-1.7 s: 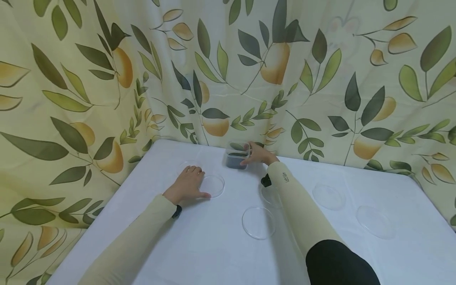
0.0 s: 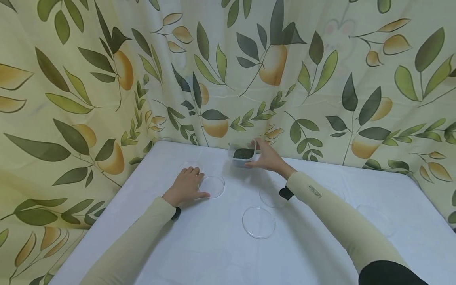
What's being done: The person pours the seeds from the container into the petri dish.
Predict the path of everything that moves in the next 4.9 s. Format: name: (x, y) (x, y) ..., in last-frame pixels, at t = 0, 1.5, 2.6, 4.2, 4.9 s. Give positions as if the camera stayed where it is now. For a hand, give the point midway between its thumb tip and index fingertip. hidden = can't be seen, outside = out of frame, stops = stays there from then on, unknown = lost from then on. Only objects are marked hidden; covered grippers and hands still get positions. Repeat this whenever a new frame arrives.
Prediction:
clear square seed container: (243, 154) (231, 156) (223, 161) (219, 169) (219, 168)
right hand: (256, 153) (244, 155) (237, 159) (233, 167) (233, 166)

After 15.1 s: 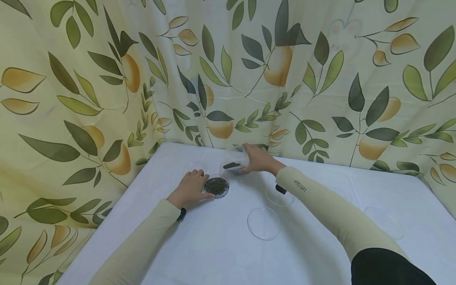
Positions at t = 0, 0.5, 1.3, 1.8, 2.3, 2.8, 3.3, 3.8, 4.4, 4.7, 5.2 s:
clear square seed container: (234, 160) (239, 162) (245, 165) stops
right hand: (249, 158) (255, 159) (261, 160) (263, 162) (253, 163) (236, 178) (227, 184) (227, 184) (226, 185) (228, 184) (231, 187)

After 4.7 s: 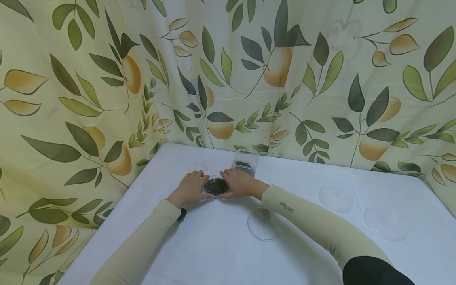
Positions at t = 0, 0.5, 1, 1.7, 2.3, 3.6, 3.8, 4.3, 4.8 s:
left hand: (220, 187) (220, 188) (220, 188) (216, 182) (202, 169) (199, 174) (199, 175) (200, 176) (203, 174)

